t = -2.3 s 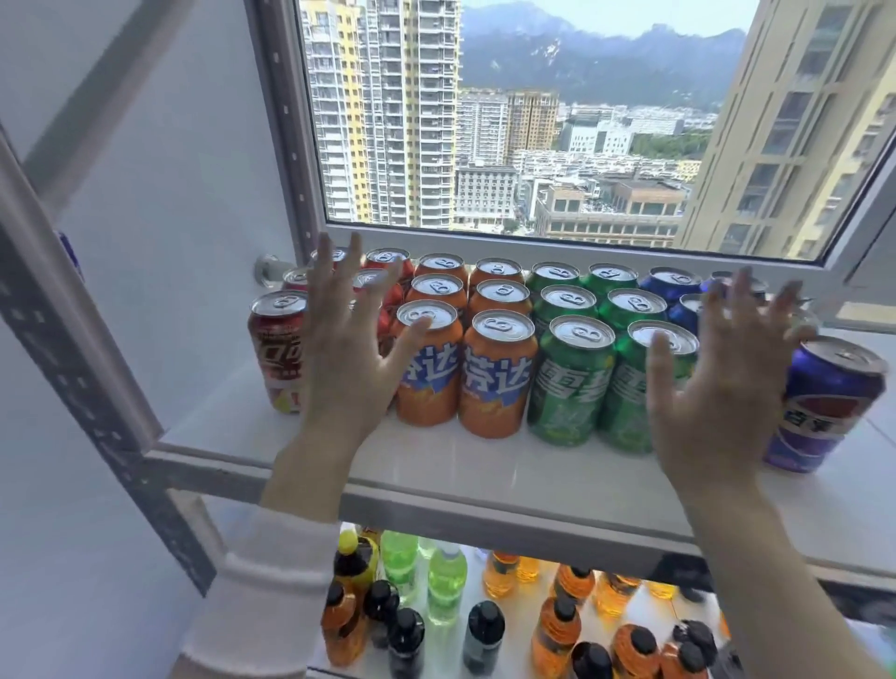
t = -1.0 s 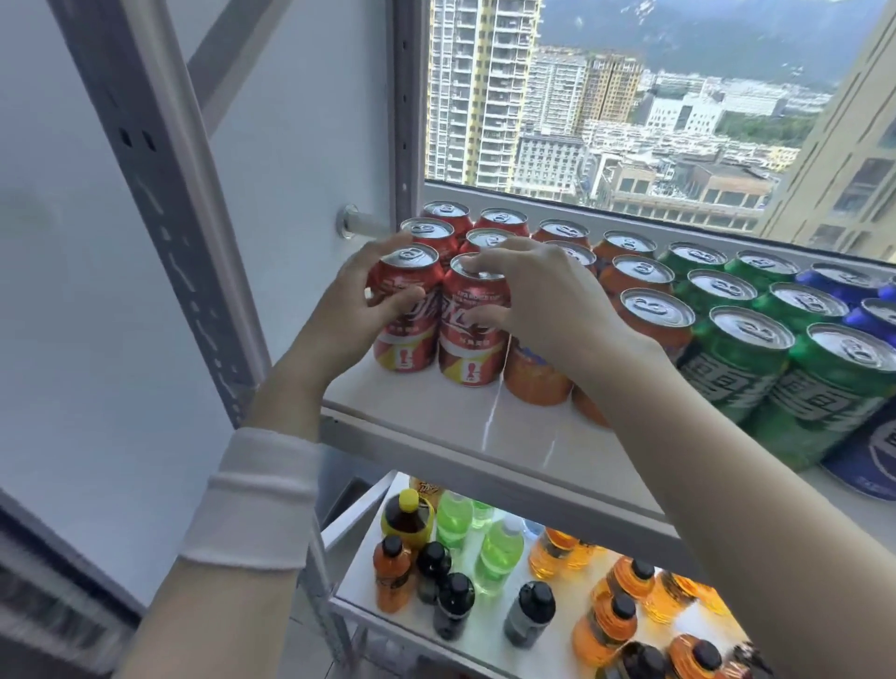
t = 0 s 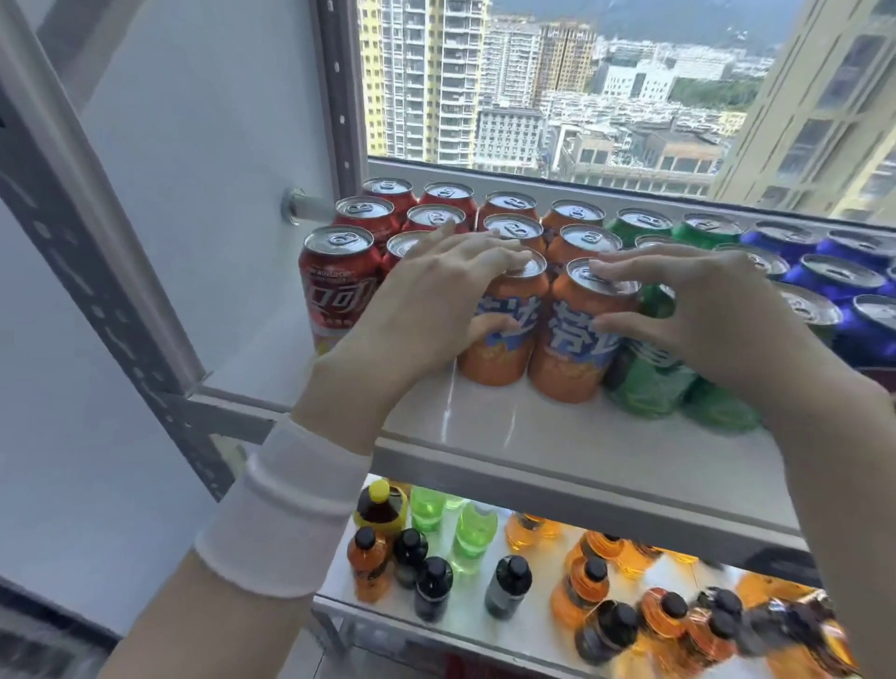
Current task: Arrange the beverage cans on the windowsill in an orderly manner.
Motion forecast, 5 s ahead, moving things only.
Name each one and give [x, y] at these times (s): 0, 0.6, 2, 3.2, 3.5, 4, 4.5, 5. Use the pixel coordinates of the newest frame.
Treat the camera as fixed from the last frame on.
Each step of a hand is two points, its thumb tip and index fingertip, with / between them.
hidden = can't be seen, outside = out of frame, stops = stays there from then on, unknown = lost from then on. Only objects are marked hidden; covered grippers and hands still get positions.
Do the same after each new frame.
left hand: [516, 321]/[529, 245] [620, 319]/[615, 235] [829, 328]/[795, 259] outside/[888, 235] [892, 270]/[848, 257] [895, 286]/[859, 259] outside/[863, 253] [881, 288]/[843, 255]
right hand: [587, 327]/[587, 270] [761, 284]/[769, 227] outside outside outside/[881, 291] outside/[825, 299] outside/[858, 295] outside

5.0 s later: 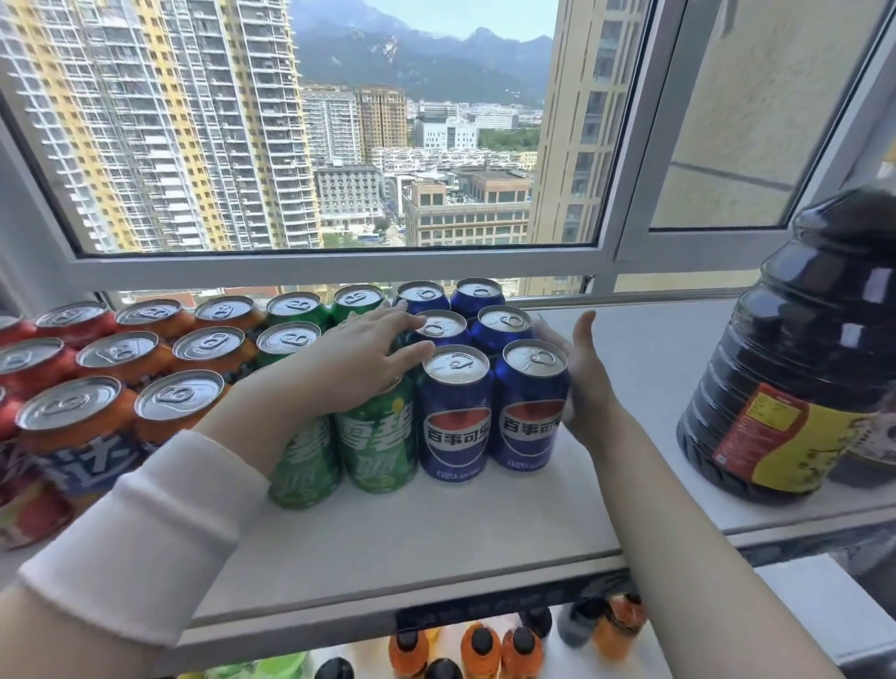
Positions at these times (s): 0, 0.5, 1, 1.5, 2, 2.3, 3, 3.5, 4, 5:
left hand: [437, 342]/[434, 312] [323, 352]/[310, 314] [210, 306]/[208, 264] outside outside outside outside/[29, 342] outside outside [126, 446]/[136, 369]
right hand: [585, 307]/[515, 320] [371, 337]/[396, 293] [242, 337]/[292, 286] outside/[53, 321] outside/[41, 333] outside/[37, 332] outside/[38, 333] outside/[53, 334] outside/[12, 342] [172, 466]/[167, 401]

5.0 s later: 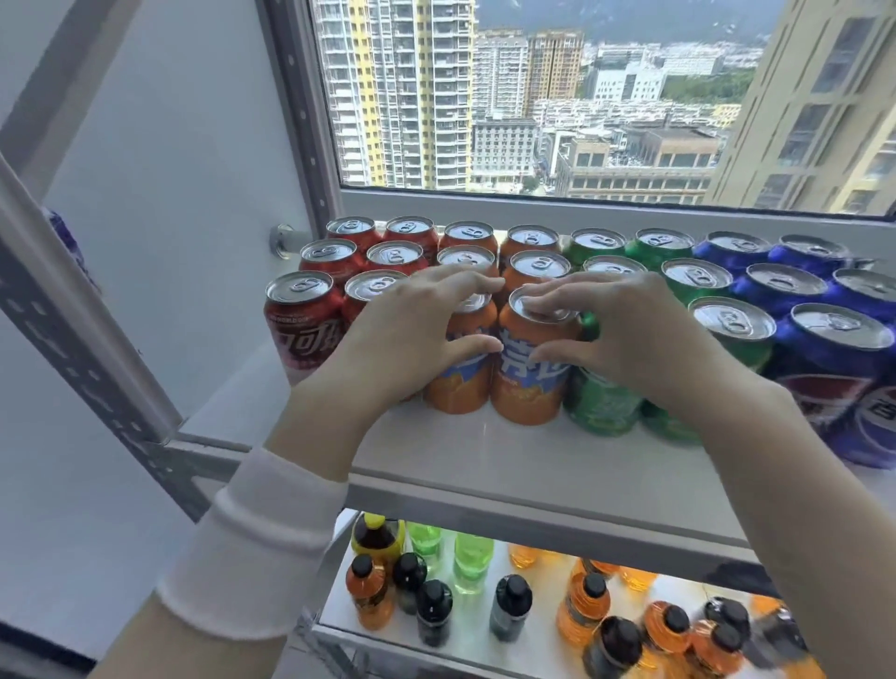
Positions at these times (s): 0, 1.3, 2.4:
left hand: [498, 340]/[502, 276] [662, 361]/[664, 299] [626, 250]/[605, 220]
right hand: [527, 366]/[522, 309] [717, 355]/[700, 301] [638, 247]/[651, 217]

